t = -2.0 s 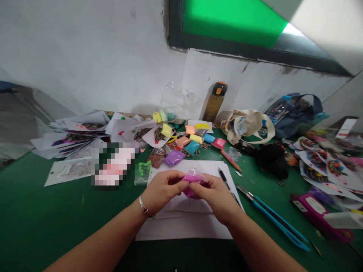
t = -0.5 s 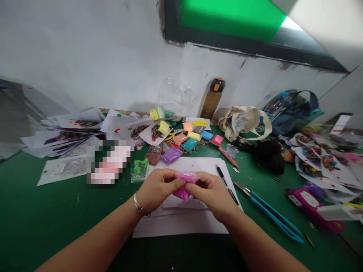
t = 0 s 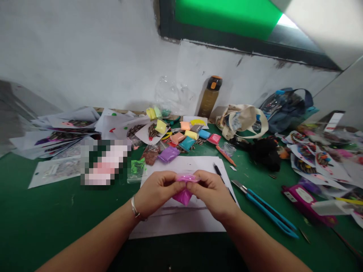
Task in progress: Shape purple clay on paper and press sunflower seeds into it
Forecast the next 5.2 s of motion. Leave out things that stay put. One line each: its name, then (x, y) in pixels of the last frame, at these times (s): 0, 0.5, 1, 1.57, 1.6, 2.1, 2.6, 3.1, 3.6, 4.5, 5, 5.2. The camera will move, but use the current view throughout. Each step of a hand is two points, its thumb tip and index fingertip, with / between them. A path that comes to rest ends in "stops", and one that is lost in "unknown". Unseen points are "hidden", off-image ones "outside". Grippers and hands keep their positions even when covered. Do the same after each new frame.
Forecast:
plastic bag of pink clay: (184, 190) (182, 194) (180, 196) (178, 202) (178, 203) (180, 210) (179, 213) (176, 205) (176, 205) (176, 204) (175, 200) (176, 200)
left hand: (188, 184)/(185, 192) (186, 184)/(183, 192) (187, 184)/(184, 193) (185, 187)/(187, 192) (185, 187)/(187, 192) (185, 198)/(184, 206) (184, 198)/(183, 209) (184, 191)/(185, 196) (183, 191)/(181, 200) (186, 187)/(184, 196) (183, 181)/(182, 190) (184, 183)/(183, 191)
right hand: (187, 184)/(192, 190) (189, 184)/(189, 186) (189, 185)/(187, 188) (189, 189)/(182, 189) (189, 189)/(182, 188) (191, 199)/(184, 197) (191, 199)/(189, 203) (190, 192)/(185, 194) (188, 193)/(184, 192) (188, 194)/(185, 200) (184, 187)/(183, 188) (186, 188)/(185, 192)

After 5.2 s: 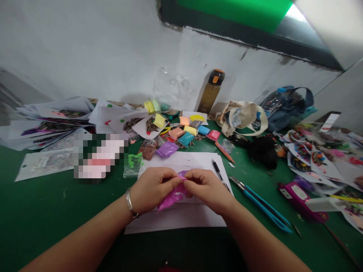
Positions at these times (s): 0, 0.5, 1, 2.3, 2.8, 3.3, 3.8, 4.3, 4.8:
plastic bag of pink clay: (174, 196) (174, 198) (175, 193) (149, 160) (142, 158) (145, 157) stops
left hand: (182, 178)/(180, 187) (183, 181)/(179, 191) (181, 176)/(177, 187) (153, 150)/(149, 156) (145, 146)/(138, 143) (147, 147)/(137, 139) (162, 158)/(163, 147) (177, 166)/(179, 170) (178, 166)/(179, 175)
right hand: (184, 183)/(183, 188) (185, 181)/(184, 186) (184, 178)/(182, 181) (196, 163)/(193, 162) (193, 168)/(191, 164) (192, 170)/(190, 167) (188, 172)/(189, 177) (187, 173)/(183, 175) (186, 176)/(183, 179)

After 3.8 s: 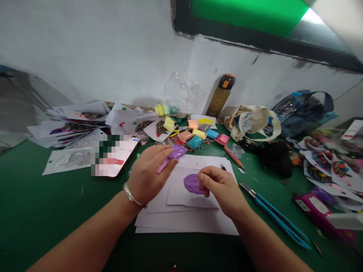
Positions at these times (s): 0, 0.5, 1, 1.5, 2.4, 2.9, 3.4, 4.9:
small piece of pink clay: hidden hidden hidden hidden (190, 176) (190, 177) (191, 179) (182, 183)
left hand: (174, 160)/(175, 149) (188, 169)/(190, 172) (189, 168)/(189, 177) (194, 171)/(196, 182) (193, 176)/(191, 170) (195, 171)/(194, 177) (194, 177)/(194, 177) (175, 184)/(182, 187)
right hand: (198, 175)/(199, 181) (197, 176)/(193, 178) (196, 179)/(193, 181) (193, 179)/(185, 177) (191, 181)/(185, 181) (193, 178)/(191, 180) (192, 177)/(190, 181) (192, 187)/(182, 183)

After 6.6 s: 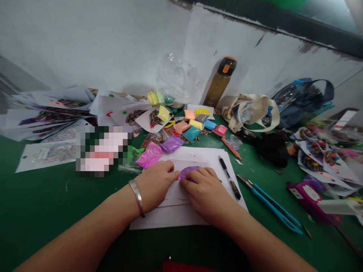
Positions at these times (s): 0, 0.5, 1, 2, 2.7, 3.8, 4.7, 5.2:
left hand: (167, 179)/(178, 180) (167, 179)/(179, 180) (167, 180)/(178, 181) (166, 177)/(176, 181) (166, 177)/(176, 180) (165, 181)/(179, 179) (163, 184)/(179, 179) (159, 189)/(181, 177)
right hand: (188, 188)/(181, 184) (189, 187)/(178, 179) (187, 191)/(177, 180) (186, 186)/(176, 178) (185, 192)/(176, 184) (189, 197)/(177, 185) (192, 200)/(178, 185) (192, 207)/(181, 191)

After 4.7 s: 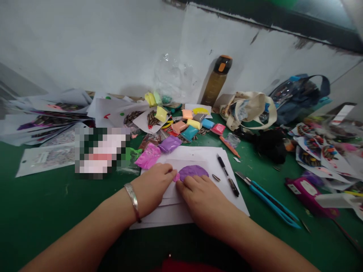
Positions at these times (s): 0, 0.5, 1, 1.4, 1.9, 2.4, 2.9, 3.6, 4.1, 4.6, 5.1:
right hand: (191, 198)/(177, 185) (191, 206)/(180, 190) (195, 213)/(183, 196) (195, 211)/(183, 196) (196, 210)/(184, 197) (196, 208)/(184, 193) (180, 195)/(175, 181) (180, 198)/(177, 180) (177, 199)/(177, 180) (176, 206)/(176, 185) (176, 206)/(177, 188)

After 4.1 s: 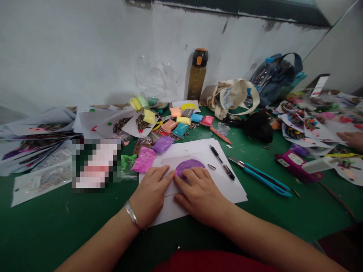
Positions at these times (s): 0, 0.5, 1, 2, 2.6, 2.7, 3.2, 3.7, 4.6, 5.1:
left hand: (160, 184)/(175, 172) (159, 186)/(176, 174) (161, 188)/(176, 176) (160, 184)/(176, 174) (161, 182)/(175, 171) (160, 183)/(175, 170) (160, 187)/(176, 176) (157, 191)/(175, 179) (160, 187)/(176, 176) (161, 185)/(176, 173)
right hand: (176, 195)/(174, 177) (177, 201)/(174, 182) (177, 201)/(175, 185) (178, 201)/(177, 189) (178, 202)/(177, 190) (177, 201)/(177, 190) (178, 201)/(177, 188) (178, 201)/(176, 188) (177, 202)/(175, 186) (178, 202)/(177, 190)

